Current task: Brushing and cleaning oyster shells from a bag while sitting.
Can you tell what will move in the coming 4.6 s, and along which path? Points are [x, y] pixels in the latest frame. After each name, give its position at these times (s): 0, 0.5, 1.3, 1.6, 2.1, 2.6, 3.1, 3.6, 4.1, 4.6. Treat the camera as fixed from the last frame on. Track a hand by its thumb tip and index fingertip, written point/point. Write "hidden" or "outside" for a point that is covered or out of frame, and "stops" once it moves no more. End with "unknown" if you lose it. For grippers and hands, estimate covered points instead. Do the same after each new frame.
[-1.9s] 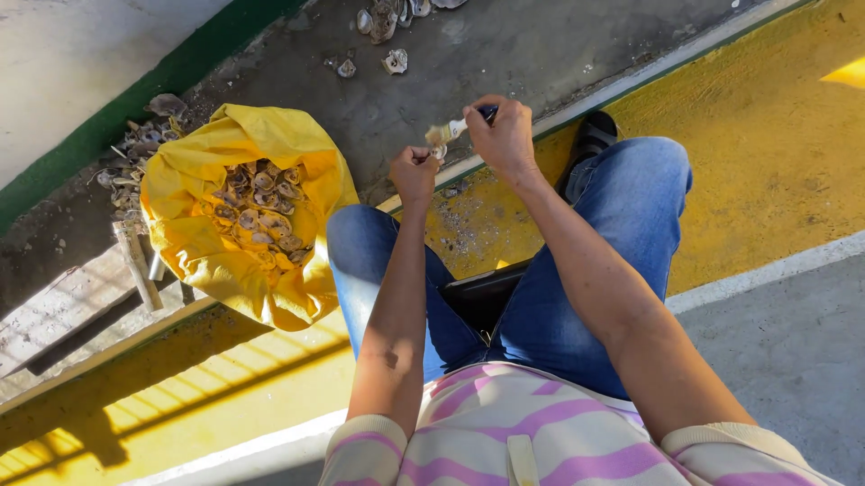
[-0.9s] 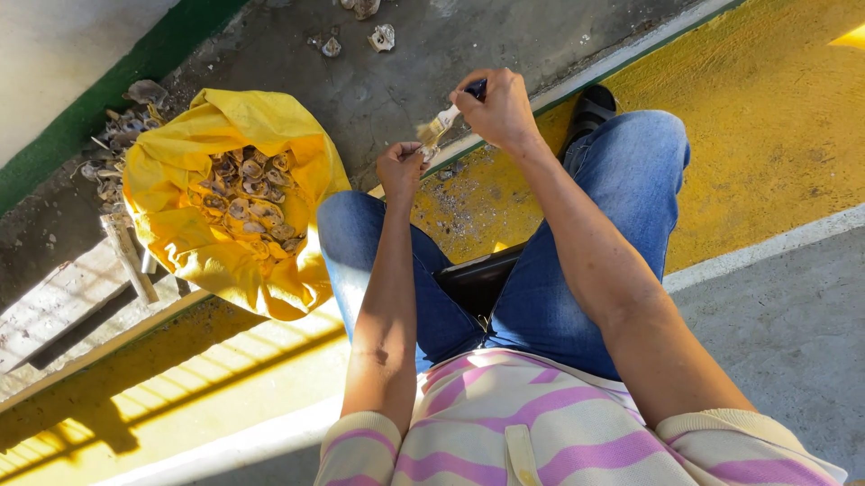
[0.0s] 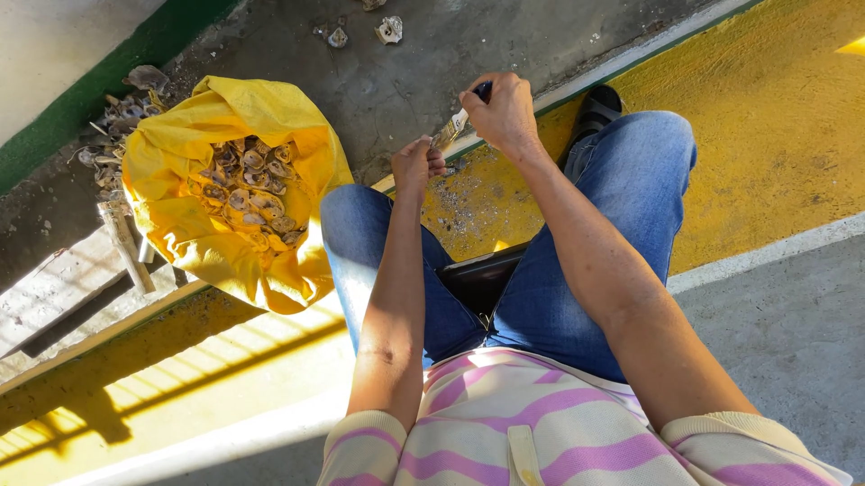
paintbrush with dark blue handle: [462, 115] [464, 115] [462, 134] [454, 112] [452, 110] [474, 159] [474, 143] [454, 143] [431, 121] [423, 128]
left hand: [428, 141]/[433, 138] [414, 141]/[421, 147] [411, 144]/[421, 152] [413, 151]/[422, 159] [420, 151]/[433, 159] [424, 150]/[430, 158] [334, 64]/[314, 48] [277, 214]/[269, 209] [243, 178]/[248, 181] [274, 210]/[264, 208]
right hand: [464, 92]/[468, 100] [464, 93]/[466, 98] [459, 111]/[460, 112] [465, 101]/[462, 99] [453, 100]/[456, 100] [473, 135]/[472, 139] [470, 131]/[470, 128] [448, 135]/[451, 128] [434, 122]/[437, 111] [424, 127]/[424, 117]

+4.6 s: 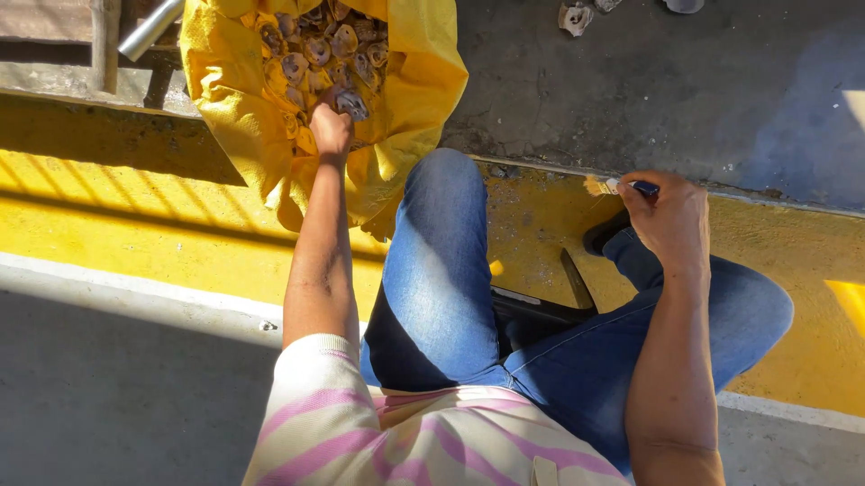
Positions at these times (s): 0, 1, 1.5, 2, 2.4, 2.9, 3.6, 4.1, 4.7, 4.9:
paintbrush with dark blue handle: [618, 186] [641, 193] [639, 191] [660, 190] [628, 199] [633, 191] [631, 193] [633, 202] [670, 192] [663, 201]
grey oyster shell: [350, 104] [557, 146] [560, 163] [554, 152] [563, 163] [559, 162] [551, 169] [549, 168] [605, 186] [604, 186]
left hand: [340, 113]/[328, 103] [553, 150]/[558, 135] [554, 158]/[557, 142] [546, 151]/[553, 133] [561, 162]/[565, 154] [554, 161]/[557, 159] [542, 166]/[544, 167] [541, 166]/[544, 168] [590, 199]/[597, 194] [594, 201]/[600, 198]
right hand: [621, 187]/[626, 176] [676, 192]/[666, 186] [656, 195]/[653, 191] [677, 190]/[668, 190] [647, 188]/[641, 188] [659, 185]/[652, 183] [644, 201]/[642, 198] [634, 207]/[635, 197] [688, 185]/[685, 186] [693, 188]/[685, 190]

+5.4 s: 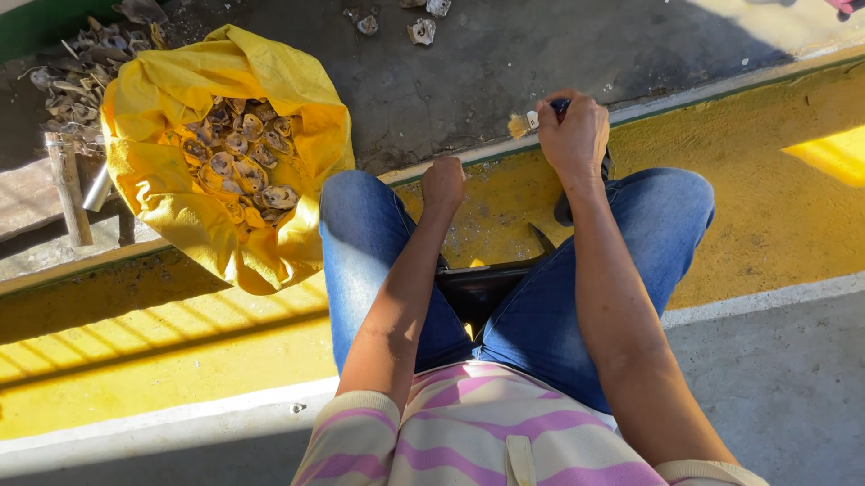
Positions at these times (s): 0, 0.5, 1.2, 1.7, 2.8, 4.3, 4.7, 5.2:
paintbrush with dark blue handle: [535, 117] [515, 120] [498, 129] [486, 133] [473, 152] [465, 165] [481, 148] [481, 146]
white oyster shell with hole: hidden hidden hidden [253, 168] [436, 150] stops
left hand: [456, 168]/[455, 174] [332, 46]/[328, 27] [258, 196]/[244, 198] [253, 183]/[246, 166] [426, 153]/[428, 146] [421, 156]/[422, 142] [419, 163]/[421, 147] [421, 157]/[430, 146]
right hand: [543, 101]/[547, 104] [526, 107]/[528, 108] [503, 125]/[506, 120] [493, 128]/[496, 122] [477, 148]/[478, 147] [470, 167]/[469, 162] [485, 145]/[486, 143] [492, 134]/[491, 135]

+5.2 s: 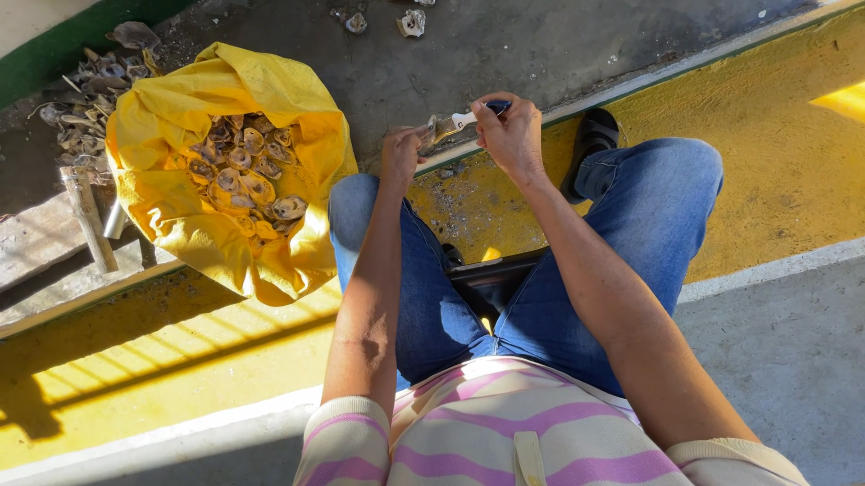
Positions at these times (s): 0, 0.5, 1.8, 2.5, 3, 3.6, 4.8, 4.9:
paintbrush with dark blue handle: [466, 119] [458, 102] [452, 130] [443, 122] [449, 114] [440, 129] [442, 105] [436, 104]
white oyster shell with hole: [426, 134] [420, 132] [410, 134] [412, 130] [408, 128] [409, 136] hidden hidden
left hand: [415, 139]/[424, 127] [415, 133]/[414, 125] [404, 133]/[410, 134] [407, 135]/[411, 131] [398, 130]/[404, 130] [401, 135]/[406, 138] [234, 176]/[225, 167] [234, 155]/[232, 164]
right hand: [476, 104]/[476, 106] [469, 99]/[466, 96] [456, 133]/[456, 125] [453, 122]/[451, 118] [456, 118]/[459, 109] [447, 128]/[448, 122] [448, 103]/[448, 96] [442, 101]/[443, 97]

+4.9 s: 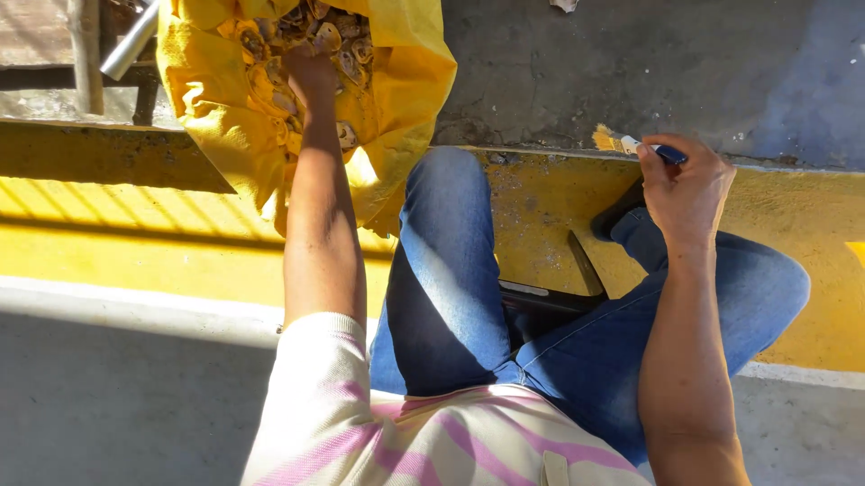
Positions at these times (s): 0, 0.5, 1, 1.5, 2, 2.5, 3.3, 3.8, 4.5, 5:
paintbrush with dark blue handle: [635, 146] [622, 136] [641, 166] [647, 183] [653, 199] [681, 199] [639, 225] [655, 222] [640, 223] [659, 214]
elongated white oyster shell: hidden hidden hidden [543, 145] [541, 157] [540, 157] [520, 157] [548, 165] [566, 173] [565, 162]
left hand: [320, 52]/[310, 59] [316, 55]/[316, 57] [304, 70]/[289, 54] [545, 141]/[540, 132] [534, 157]/[530, 152] [527, 167]/[532, 154] [512, 174]/[522, 176] [543, 175]/[535, 169] [553, 185]/[553, 177] [563, 180]/[555, 174]
right hand: [644, 147]/[648, 144] [627, 141]/[632, 128] [645, 173]/[652, 160] [684, 188]/[671, 179] [671, 197]/[665, 192] [700, 199]/[695, 192] [663, 218]/[660, 212] [660, 221]/[663, 213] [649, 224]/[650, 215] [686, 200]/[679, 198]

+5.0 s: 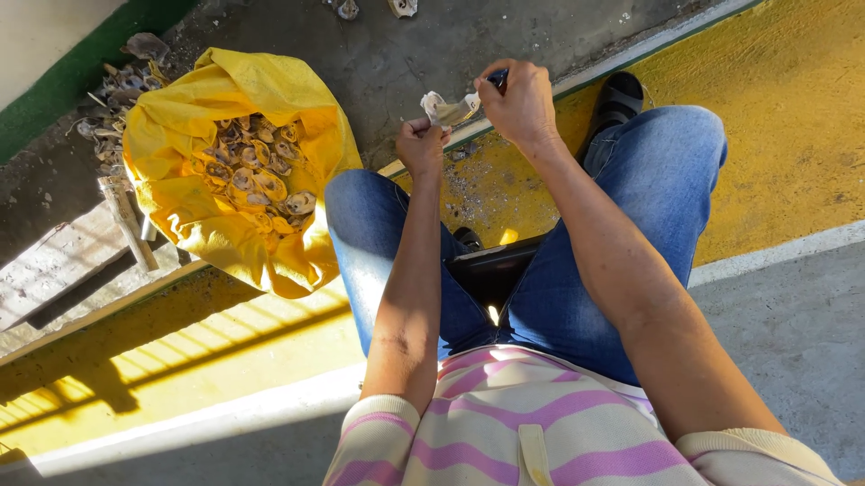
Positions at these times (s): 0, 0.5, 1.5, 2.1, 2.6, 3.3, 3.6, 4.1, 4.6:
paintbrush with dark blue handle: [473, 100] [462, 108] [496, 81] [471, 102] [466, 112] [507, 129] [497, 139] [495, 155] [493, 161]
elongated white oyster shell: [432, 108] [448, 116] [433, 83] hidden hidden hidden hidden hidden hidden
oval white oyster shell with hole: [300, 203] [300, 203] [300, 203] [300, 203] [300, 203] [354, 146] [473, 142] [457, 160] [464, 156]
left hand: [440, 123]/[432, 122] [434, 115]/[446, 118] [419, 92]/[420, 90] [280, 190]/[283, 194] [295, 215]/[281, 203] [343, 157]/[349, 146] [463, 146]/[470, 142] [451, 167]/[459, 161] [458, 162]/[466, 157]
right hand: [480, 76]/[483, 78] [467, 102]/[469, 95] [505, 66]/[506, 66] [481, 86]/[483, 82] [470, 101]/[475, 97] [508, 116]/[520, 110] [517, 121]/[520, 120] [495, 146]/[501, 143] [500, 150]/[502, 146]

